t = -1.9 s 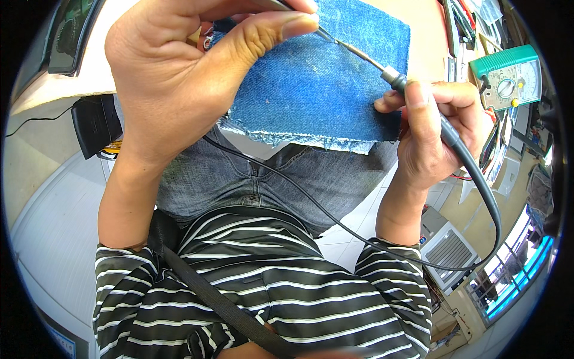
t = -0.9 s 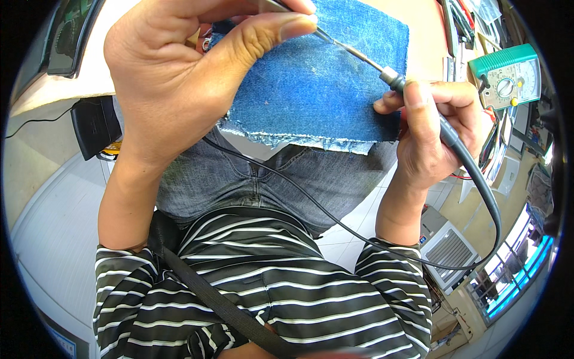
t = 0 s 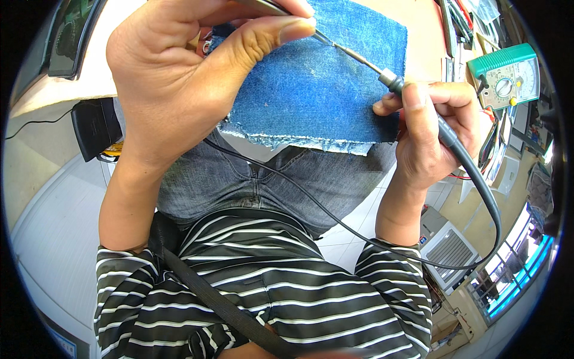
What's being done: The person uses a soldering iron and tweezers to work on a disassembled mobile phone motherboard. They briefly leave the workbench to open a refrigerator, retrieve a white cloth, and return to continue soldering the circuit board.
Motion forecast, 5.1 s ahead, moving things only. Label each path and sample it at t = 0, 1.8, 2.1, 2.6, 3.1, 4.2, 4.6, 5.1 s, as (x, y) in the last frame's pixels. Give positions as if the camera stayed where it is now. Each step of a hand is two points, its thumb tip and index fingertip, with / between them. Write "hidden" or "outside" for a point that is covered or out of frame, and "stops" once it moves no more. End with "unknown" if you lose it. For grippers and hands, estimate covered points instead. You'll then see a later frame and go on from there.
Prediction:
left hand: (287, 40)/(282, 16) (293, 38)/(286, 11) (290, 39)/(285, 13) (293, 38)/(289, 13) (294, 35)/(290, 10) (296, 35)/(300, 13) (296, 33)/(297, 15) (303, 33)/(302, 12)

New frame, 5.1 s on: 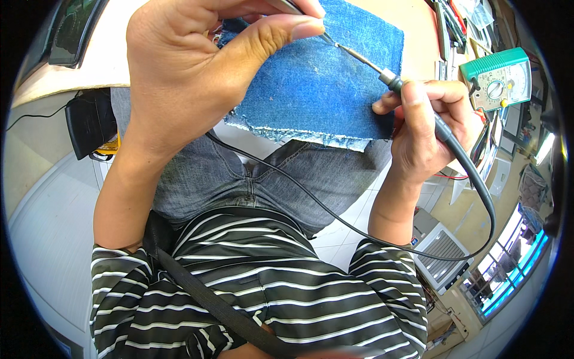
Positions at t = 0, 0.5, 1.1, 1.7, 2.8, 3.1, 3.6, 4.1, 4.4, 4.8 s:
right hand: (411, 79)/(413, 86) (410, 78)/(413, 85) (408, 80)/(412, 84) (407, 82)/(413, 86) (406, 83)/(413, 86) (406, 82)/(413, 85) (395, 84)/(416, 86) (396, 85)/(415, 86) (396, 86)/(415, 87) (409, 82)/(413, 86)

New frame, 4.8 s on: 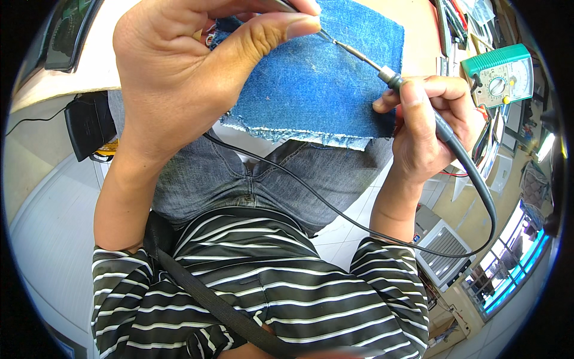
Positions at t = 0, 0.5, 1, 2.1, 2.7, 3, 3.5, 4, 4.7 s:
right hand: (410, 79)/(415, 83) (411, 81)/(415, 84) (407, 79)/(417, 81) (411, 78)/(414, 83) (402, 81)/(421, 82) (400, 80)/(420, 81) (399, 82)/(419, 80) (399, 82)/(419, 80) (404, 78)/(418, 80)

